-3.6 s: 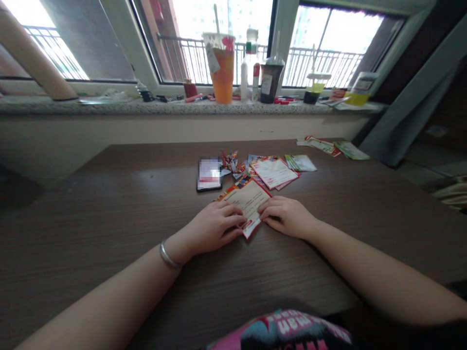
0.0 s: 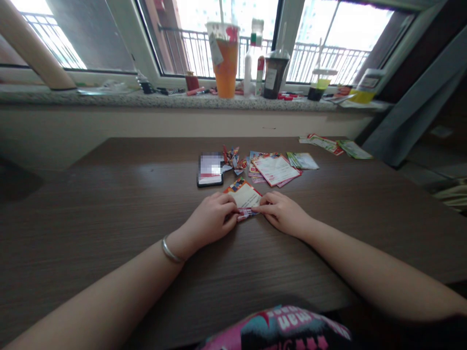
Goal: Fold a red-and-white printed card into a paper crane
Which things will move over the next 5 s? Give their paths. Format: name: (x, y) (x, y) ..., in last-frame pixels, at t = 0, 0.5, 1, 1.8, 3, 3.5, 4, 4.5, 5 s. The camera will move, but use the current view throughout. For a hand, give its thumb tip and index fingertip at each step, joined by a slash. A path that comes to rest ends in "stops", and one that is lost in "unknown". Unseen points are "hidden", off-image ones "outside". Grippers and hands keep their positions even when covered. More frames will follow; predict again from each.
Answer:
left hand: (240, 216)/(240, 215) (239, 217)/(244, 212) (239, 217)/(244, 211) (238, 221)/(247, 211) (239, 228)/(249, 214) stops
right hand: (262, 212)/(249, 210) (263, 208)/(258, 210) (260, 211)/(256, 212) (260, 212)/(257, 211) (258, 215)/(253, 215) (259, 213)/(256, 213) (268, 208)/(268, 210) (274, 206)/(274, 209) (277, 206)/(276, 208)

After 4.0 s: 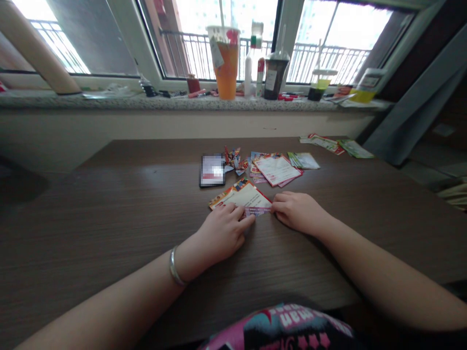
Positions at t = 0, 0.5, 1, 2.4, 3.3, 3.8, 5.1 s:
red-and-white printed folding card: (244, 199) (244, 199) (244, 199) (246, 200) (245, 200) (246, 201) (254, 211)
left hand: (244, 232)/(253, 221) (245, 233)/(253, 221) (245, 232)/(253, 221) (242, 227)/(250, 223) (229, 224)/(239, 231) (223, 224)/(229, 237) (243, 228)/(246, 222)
right hand: (275, 211)/(275, 213) (281, 209)/(281, 212) (284, 209)/(283, 211) (266, 221)/(260, 220) (269, 222)/(261, 220) (270, 223)/(262, 220) (272, 210)/(263, 208)

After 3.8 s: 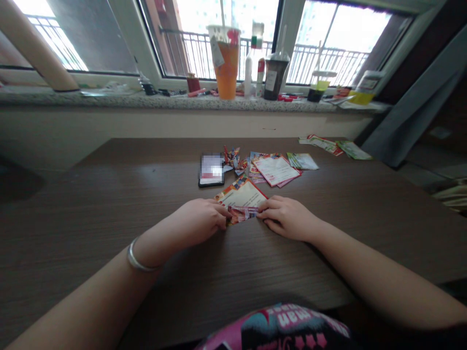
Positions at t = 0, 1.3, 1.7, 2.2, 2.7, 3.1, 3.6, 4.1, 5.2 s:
red-and-white printed folding card: (243, 200) (250, 211) (248, 216) (245, 211) (247, 208) (251, 207) (258, 205) (261, 207) (264, 207)
left hand: (219, 223)/(225, 235) (239, 227)/(242, 221) (243, 231)/(246, 219) (239, 228)/(244, 211) (239, 228)/(247, 208) (241, 230)/(248, 206) (240, 233)/(251, 210) (244, 242)/(256, 211) (247, 247)/(262, 221)
right hand: (266, 222)/(258, 220) (268, 209)/(259, 207) (265, 213)/(258, 210) (264, 224)/(255, 217) (265, 230)/(255, 220) (266, 226)/(257, 223) (268, 216)/(268, 220) (267, 208)/(267, 211) (271, 203)/(269, 202)

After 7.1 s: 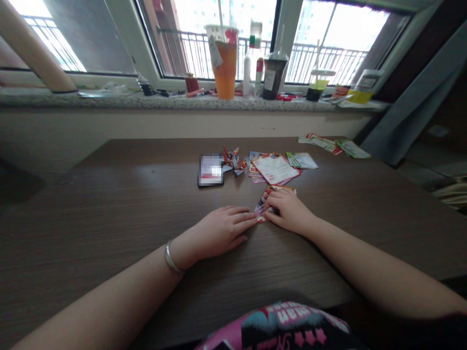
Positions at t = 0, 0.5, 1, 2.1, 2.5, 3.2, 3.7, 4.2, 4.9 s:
left hand: (245, 238)/(263, 221) (247, 236)/(262, 221) (249, 234)/(261, 223) (249, 233)/(262, 223) (253, 231)/(262, 223) (247, 232)/(255, 227) (241, 231)/(255, 228) (238, 230)/(253, 232) (249, 229)/(256, 227)

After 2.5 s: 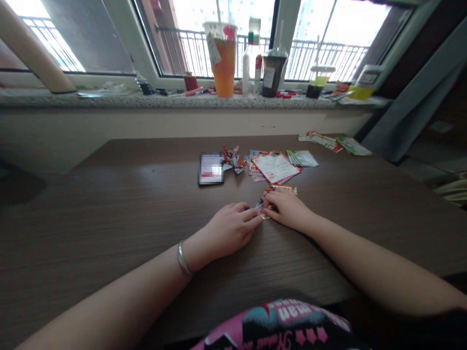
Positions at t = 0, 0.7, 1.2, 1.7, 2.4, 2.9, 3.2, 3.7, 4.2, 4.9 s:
red-and-white printed folding card: (267, 203) (268, 204) (269, 204) (269, 205) (262, 205) (251, 199) stops
left hand: (255, 229)/(263, 222) (248, 230)/(257, 225) (243, 229)/(257, 226) (239, 228)/(255, 230) (251, 228)/(258, 225) (253, 229)/(253, 222) (251, 230)/(254, 211) (253, 230)/(260, 216) (253, 229)/(260, 216) (257, 226)/(259, 214)
right hand: (263, 210)/(267, 210) (264, 211)/(268, 210) (265, 211)/(269, 210) (266, 212)/(270, 211) (261, 215)/(261, 209) (261, 206)/(264, 180) (261, 207)/(263, 189) (260, 207)/(256, 199) (259, 207)/(255, 198) (258, 218)/(255, 191)

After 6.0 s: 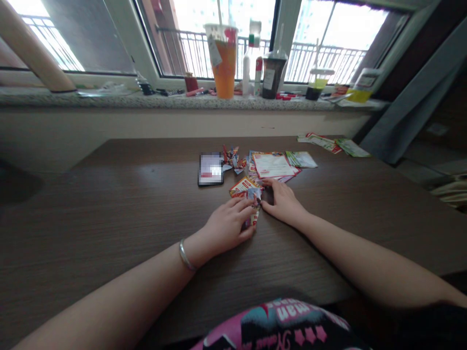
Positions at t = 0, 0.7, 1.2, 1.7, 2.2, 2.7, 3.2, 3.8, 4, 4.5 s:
red-and-white printed folding card: (249, 197) (252, 205) (253, 206) (254, 206) (254, 206) (252, 208) (252, 212) (254, 220) stops
left hand: (255, 226)/(258, 213) (253, 236)/(257, 225) (253, 238)/(258, 224) (254, 238)/(258, 224) (254, 238)/(257, 225) (249, 246)/(258, 219) (252, 239)/(252, 203) (248, 232)/(247, 201) (247, 224)/(244, 191) (237, 216)/(242, 192)
right hand: (262, 201)/(262, 181) (262, 212)/(259, 190) (267, 207)/(262, 188) (269, 203)/(265, 186) (272, 200)/(265, 186) (262, 212)/(255, 196) (262, 218)/(255, 199) (273, 221)/(270, 217) (275, 232)/(264, 214) (274, 235)/(262, 199)

